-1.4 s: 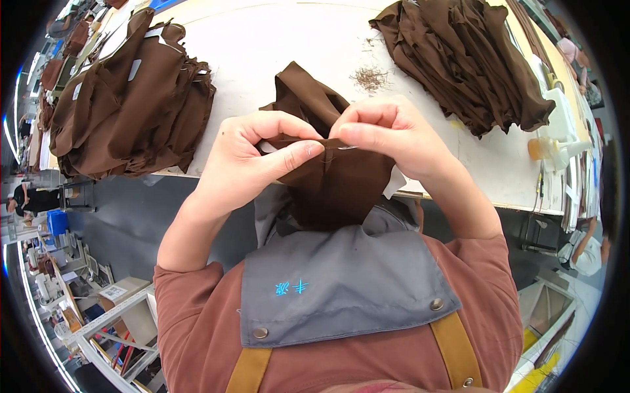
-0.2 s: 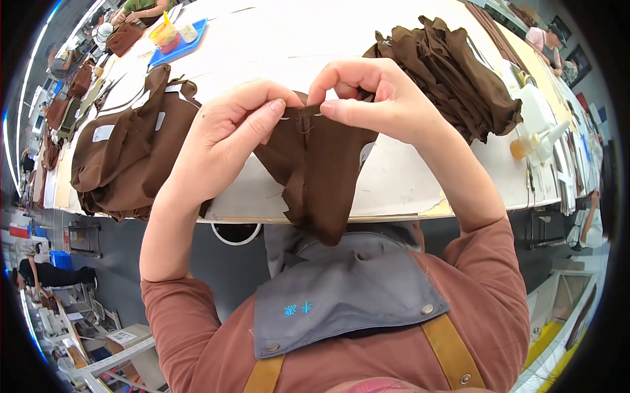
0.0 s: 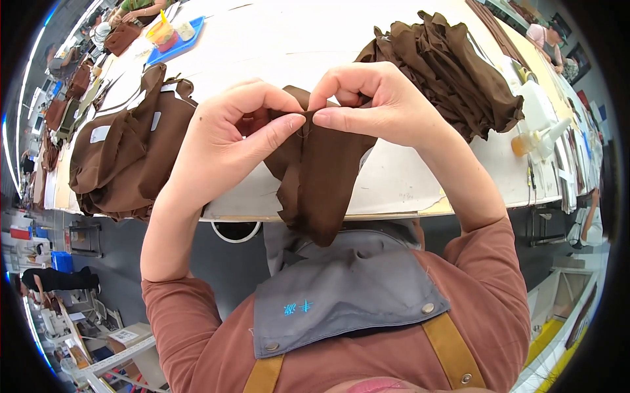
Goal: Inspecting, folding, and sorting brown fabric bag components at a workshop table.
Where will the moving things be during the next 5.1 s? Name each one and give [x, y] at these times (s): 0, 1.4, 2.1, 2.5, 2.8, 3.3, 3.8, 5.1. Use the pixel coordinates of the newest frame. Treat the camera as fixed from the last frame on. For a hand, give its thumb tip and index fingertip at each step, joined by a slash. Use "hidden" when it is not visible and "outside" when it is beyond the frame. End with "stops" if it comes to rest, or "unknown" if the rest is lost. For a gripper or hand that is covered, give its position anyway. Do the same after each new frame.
brown fabric bag lining with white tape: [317, 167] [95, 87] [115, 130] [120, 130] stops
brown fabric bag lining with white label strip: hidden hidden [463, 58] [379, 64] [321, 147] [331, 153] [352, 150] [337, 206]
left hand: [292, 118]/[296, 115] [26, 114]/[31, 104] [95, 174]/[98, 171] [148, 190]/[146, 180] [296, 171]/[302, 158] [359, 97]/[352, 91] [333, 120]/[332, 109] [305, 162]/[313, 157]
right hand: [316, 124]/[315, 116] [404, 86]/[397, 81] [480, 64]/[480, 62] [385, 118]/[376, 100] [352, 199]/[337, 187] [400, 158]/[399, 148] [401, 118]/[401, 98] [362, 155]/[353, 145]

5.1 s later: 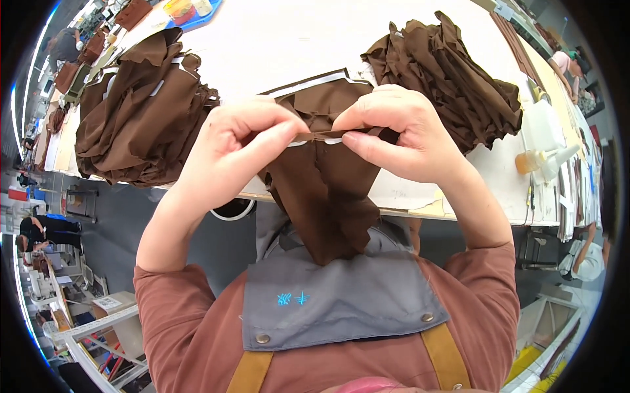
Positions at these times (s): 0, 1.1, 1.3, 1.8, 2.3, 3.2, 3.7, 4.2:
brown fabric bag lining with white label strip: [320, 187] [328, 177] [334, 174] [342, 172] [344, 182] [298, 173] [295, 127] [325, 169]
left hand: [293, 138]/[302, 134] [314, 119]/[317, 141] [320, 130]/[326, 143] [338, 141]/[335, 139] [331, 157]/[325, 156] [303, 102]/[302, 109] [303, 154]/[324, 117] [259, 146]/[304, 141]
right hand: [352, 138]/[345, 127] [356, 146]/[349, 146] [362, 142]/[352, 140] [369, 139]/[360, 140] [352, 165]/[352, 157] [275, 281]/[275, 275] [350, 160]/[328, 133] [383, 178]/[346, 139]

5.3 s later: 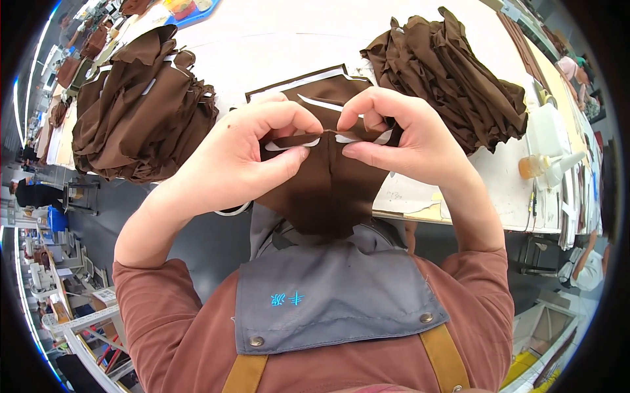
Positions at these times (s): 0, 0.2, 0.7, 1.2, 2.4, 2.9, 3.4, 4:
brown fabric bag lining with white label strip: [325, 172] [317, 175] [323, 178] [324, 180] [320, 184] [322, 180] [321, 176] [333, 187]
left hand: [297, 155]/[308, 139] [308, 131]/[312, 145] [312, 154]/[310, 151] [310, 162]/[309, 159] [315, 163]/[310, 162] [316, 152]/[315, 163] [308, 136]/[317, 161] [330, 167]/[322, 167]
right hand: [352, 149]/[350, 129] [351, 156]/[352, 131] [352, 151]/[349, 141] [335, 148]/[339, 143] [336, 159]/[336, 157] [346, 155]/[344, 155] [353, 154]/[351, 154] [346, 162]/[343, 161]

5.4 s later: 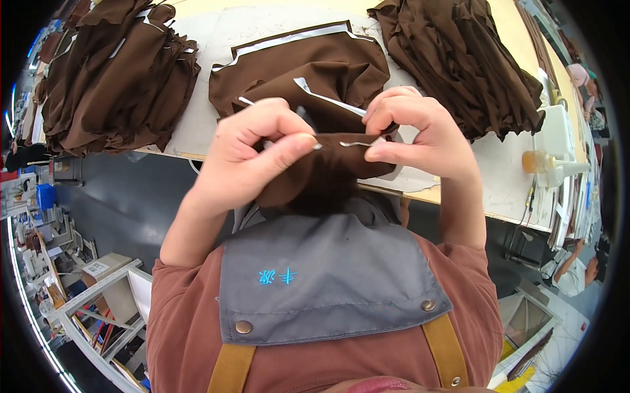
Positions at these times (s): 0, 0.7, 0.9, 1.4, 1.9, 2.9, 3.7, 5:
brown fabric bag lining with white label strip: [325, 162] [263, 105] [256, 123] [255, 106] [316, 54] [268, 117] [89, 72] [78, 83]
brown fabric bag lining with white edge tape: [295, 61] [295, 61] [295, 61] [295, 61] [295, 61] [295, 61] [295, 61] [312, 99]
left hand: [310, 145]/[304, 146] [231, 132]/[252, 105] [207, 136]/[236, 106] [173, 125]/[209, 110] [222, 119]/[198, 15] [198, 122]/[197, 106] [44, 97]/[40, 86] [229, 104]/[211, 77]
right hand: [370, 155]/[379, 140] [268, 188]/[258, 169] [239, 123]/[199, 84] [263, 61]/[254, 61] unknown

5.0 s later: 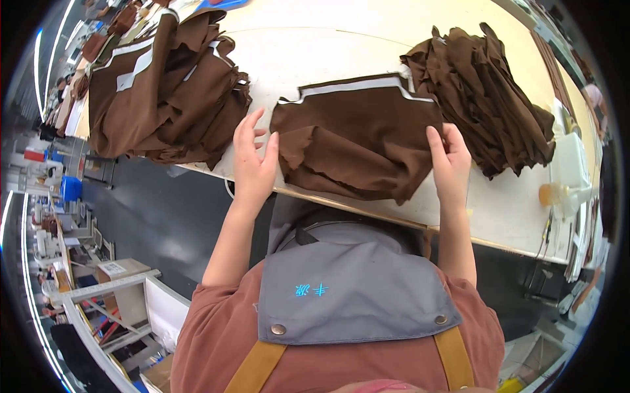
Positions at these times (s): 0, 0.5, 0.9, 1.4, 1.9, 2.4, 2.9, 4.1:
brown fabric bag lining with white edge tape: [354, 140] [343, 142] [350, 167] [346, 171] [372, 175] [369, 183] [369, 186] [359, 177]
left hand: [279, 137]/[264, 111] [317, 166]/[319, 143] [334, 205]/[350, 189] [330, 145]/[352, 134] [356, 160]/[364, 148] [363, 159]/[359, 153] [358, 167]/[353, 174] [341, 134]/[350, 117]
right hand: [427, 132]/[430, 130] [385, 127]/[386, 105] [355, 119]/[341, 111] [383, 130]/[381, 126] [400, 158]/[400, 150] [392, 164]/[396, 160] [382, 179]/[380, 176] [382, 145]/[377, 146]

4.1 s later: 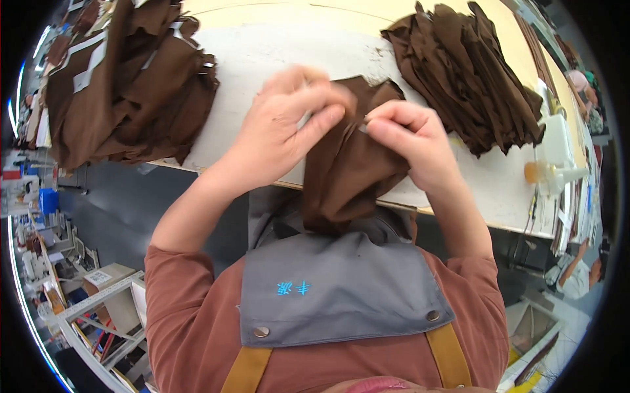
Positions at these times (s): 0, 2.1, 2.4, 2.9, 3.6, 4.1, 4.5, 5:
brown fabric bag lining with white edge tape: [349, 162] [109, 73] stops
brown fabric bag lining with white label strip: hidden [497, 65] [410, 24] [341, 139] [357, 143] [370, 179] [350, 184] [339, 189]
left hand: [327, 114]/[336, 95] [265, 173]/[277, 164] [288, 169]/[303, 159] [379, 91]/[387, 86] [389, 97]/[383, 91] [355, 140]/[367, 129] [330, 179]/[339, 172] [303, 183]/[313, 174]
right hand: [374, 126]/[367, 126] [512, 87]/[509, 77] [406, 107]/[404, 99] [349, 205]/[333, 192] [427, 168]/[425, 158] [382, 122]/[355, 105] [356, 179]/[338, 142] [365, 171]/[365, 164]

